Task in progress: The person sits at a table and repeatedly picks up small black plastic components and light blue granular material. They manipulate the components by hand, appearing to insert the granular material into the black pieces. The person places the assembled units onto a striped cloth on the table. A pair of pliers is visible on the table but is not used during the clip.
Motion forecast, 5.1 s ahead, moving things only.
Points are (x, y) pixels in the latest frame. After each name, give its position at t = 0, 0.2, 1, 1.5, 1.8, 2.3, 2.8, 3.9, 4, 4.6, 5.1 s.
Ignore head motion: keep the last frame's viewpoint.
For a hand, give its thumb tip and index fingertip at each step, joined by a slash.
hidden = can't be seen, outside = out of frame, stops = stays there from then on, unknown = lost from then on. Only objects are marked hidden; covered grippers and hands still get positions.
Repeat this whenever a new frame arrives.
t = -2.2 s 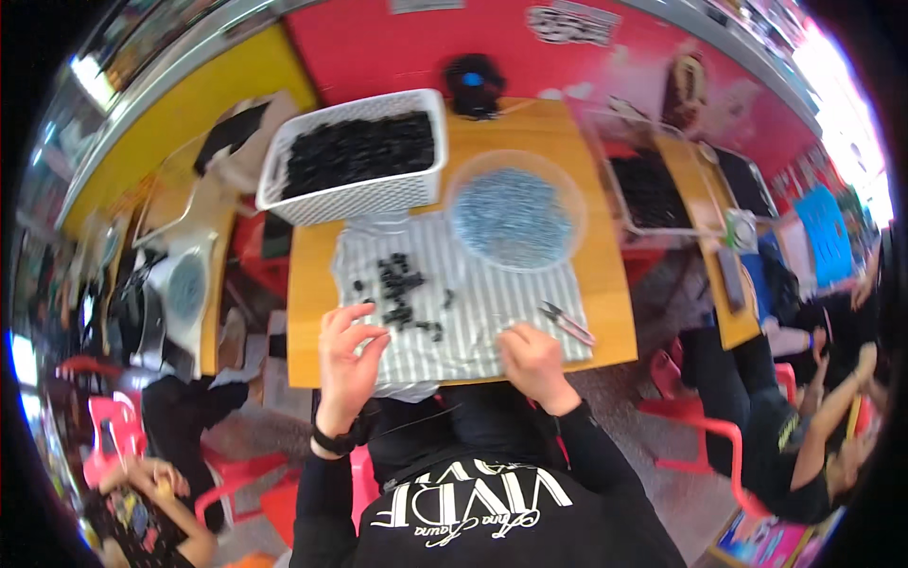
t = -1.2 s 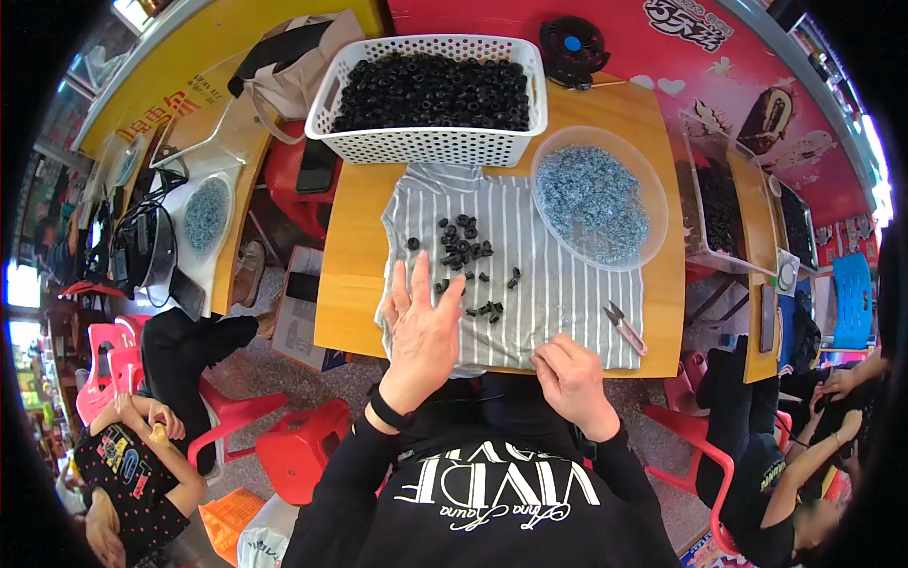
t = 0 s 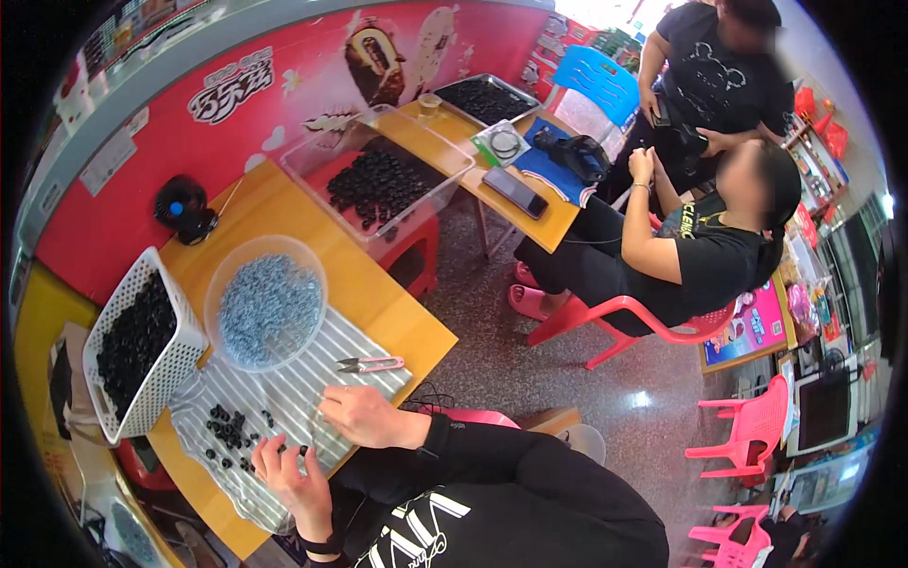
left hand: (308, 455)/(299, 455) (307, 451)/(297, 451) (304, 452)/(292, 446) (302, 452)/(291, 446) (302, 452)/(290, 445) (296, 452)/(281, 438) (296, 452)/(281, 439) (300, 452)/(284, 440) (301, 453)/(288, 445) (310, 459)/(295, 460) (313, 456)/(312, 437)
right hand: (330, 420)/(334, 415) (334, 418)/(337, 412) (337, 421)/(339, 415) (339, 420)/(339, 415) (337, 420)/(339, 414) (337, 421)/(339, 414) (336, 419)/(340, 414) (341, 420)/(343, 414) (340, 418)/(341, 414) (341, 409)/(341, 406) (336, 442)/(327, 440)

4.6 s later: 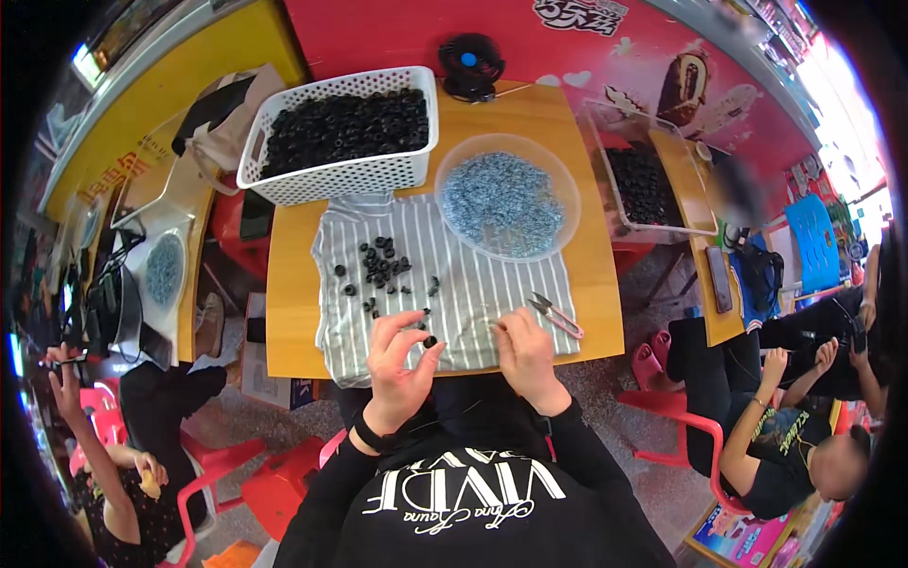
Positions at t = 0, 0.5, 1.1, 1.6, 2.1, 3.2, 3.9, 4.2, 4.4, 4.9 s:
black plastic ring: (430, 341) (454, 347) (456, 350) (459, 349) (439, 348) (447, 338) (461, 333) (458, 335) (455, 340) (456, 344)
small black plastic plug: hidden hidden hidden hidden hidden hidden (485, 326) (483, 331) (475, 337) (463, 344)
left hand: (438, 347)/(428, 339) (445, 347)/(457, 332) (455, 357)/(458, 341) (451, 352)/(458, 336) (427, 350)/(438, 335) (439, 341)/(450, 326) (452, 336)/(463, 321) (448, 338)/(459, 324) (444, 342)/(456, 327) (442, 347)/(455, 335)
right hand: (497, 329)/(501, 326) (478, 352)/(475, 345) (488, 337)/(485, 331) (470, 352)/(468, 347) (461, 345)/(457, 331) (484, 327)/(482, 323) (491, 333)/(490, 327) (486, 338)/(487, 330) (479, 344)/(479, 335) (467, 351)/(467, 341)

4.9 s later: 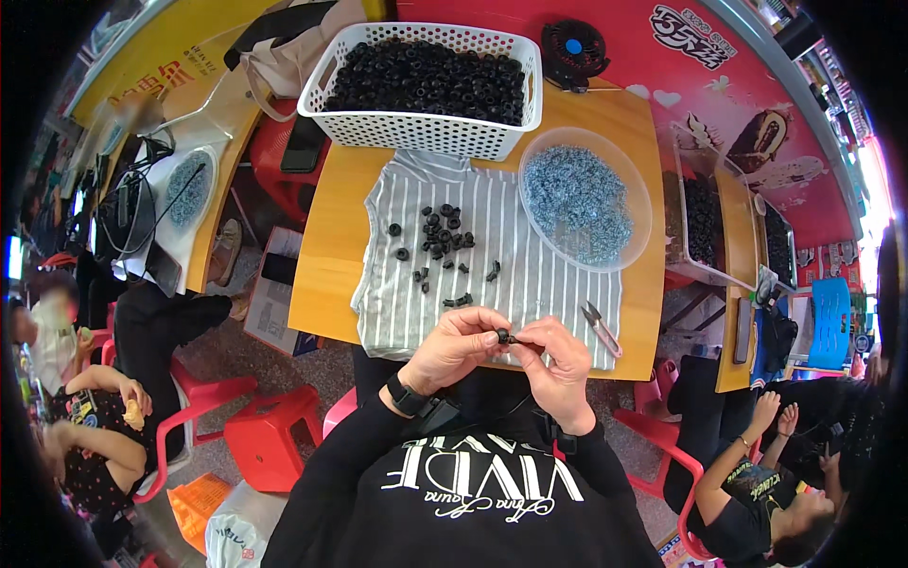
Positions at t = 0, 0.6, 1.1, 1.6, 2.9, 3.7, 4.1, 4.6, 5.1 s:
left hand: (489, 337)/(503, 326) (491, 335)/(504, 323) (494, 338)/(506, 326) (492, 338)/(502, 333) (496, 346)/(516, 320) (507, 349)/(520, 316) (498, 325)/(523, 300) (505, 341)/(524, 306) (504, 329)/(519, 302)
right hand: (515, 347)/(519, 338) (513, 349)/(515, 340) (511, 349)/(515, 343) (513, 353)/(515, 349) (499, 369)/(497, 338) (504, 359)/(502, 334) (503, 347)/(507, 316) (502, 357)/(504, 332) (513, 346)/(513, 320)

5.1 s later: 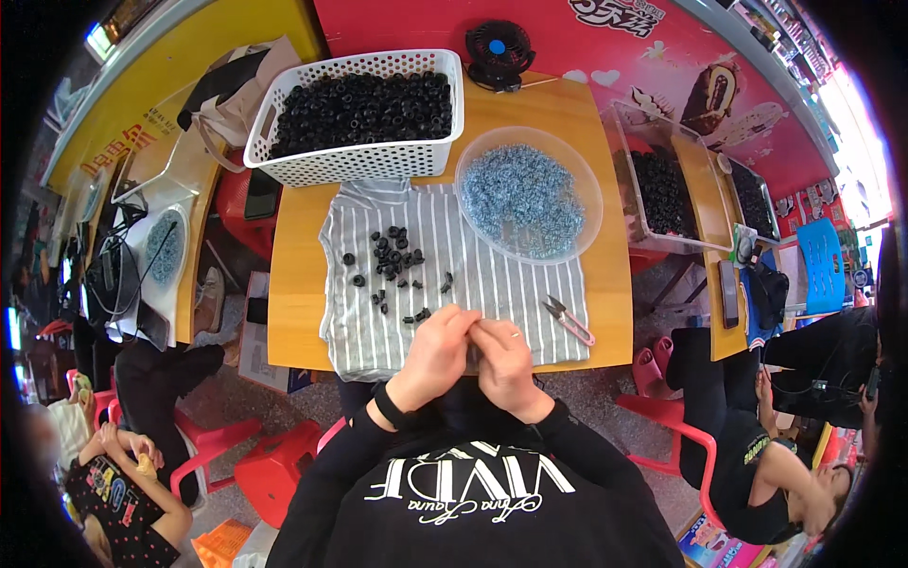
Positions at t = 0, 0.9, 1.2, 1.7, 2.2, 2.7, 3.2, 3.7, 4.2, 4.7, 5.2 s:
black plastic ring: hidden hidden (466, 357) hidden hidden hidden (470, 370) (545, 322) hidden hidden hidden
left hand: (469, 339)/(478, 311) (465, 347)/(479, 317) (460, 351)/(471, 317) (452, 347)/(469, 326) (456, 349)/(473, 329) (448, 359)/(464, 331) (464, 362)/(478, 337) (460, 350)/(465, 334) (451, 348)/(454, 334) (445, 302)/(452, 275) (450, 311)/(463, 299)
right hand: (481, 355)/(475, 329) (467, 370)/(465, 336) (462, 371)/(464, 342) (469, 362)/(468, 336) (471, 368)/(468, 341) (456, 373)/(460, 357) (478, 382)/(481, 359) (549, 333)/(545, 312) (661, 221)/(667, 206) (523, 340)/(526, 324) (507, 316)/(504, 312)

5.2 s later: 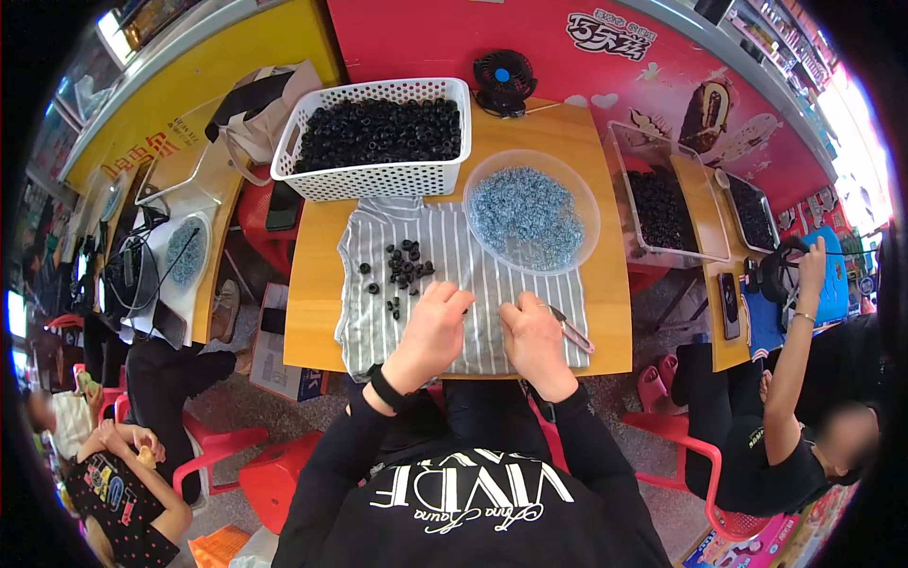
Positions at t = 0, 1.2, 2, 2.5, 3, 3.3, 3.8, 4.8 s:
black plastic ring: hidden hidden (474, 347) (475, 350) (464, 357) (449, 344) (468, 338) (484, 341)
small black plastic plug: hidden (474, 333) (474, 333) (474, 333) (474, 333) (473, 336) (495, 328) (489, 341)
left hand: (457, 316)/(469, 305) (396, 284)/(397, 269) (461, 347)/(476, 335) (465, 352)/(475, 341) (455, 359)/(463, 345) (440, 348)/(451, 334) (457, 340)/(469, 327) (474, 343)/(485, 331)
right hand: (511, 323)/(508, 318) (511, 336)/(513, 333) (486, 355)/(485, 347) (487, 357)/(485, 352) (486, 362)/(483, 348) (482, 343)/(482, 333) (504, 334)/(501, 328) (495, 348)/(491, 341)

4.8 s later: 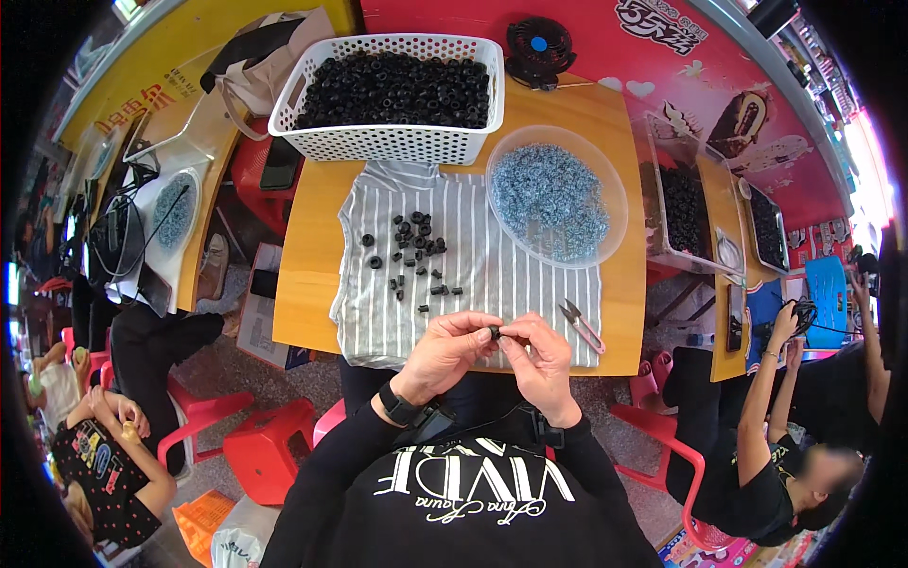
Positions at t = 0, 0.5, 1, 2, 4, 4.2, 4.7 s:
black plastic ring: (494, 332) (493, 338) (493, 349) (496, 364) hidden hidden hidden
left hand: (482, 333)/(496, 321) (483, 335)/(497, 325) (484, 345)/(505, 317) (493, 362)/(513, 336) (485, 358)/(506, 322) (474, 358)/(492, 330) (474, 381)/(493, 350)
right hand: (505, 341)/(502, 334) (503, 346)/(501, 338) (495, 361)/(489, 336) (495, 375)/(489, 359) (482, 376)/(487, 348) (477, 376)/(487, 354) (474, 398)/(485, 386)

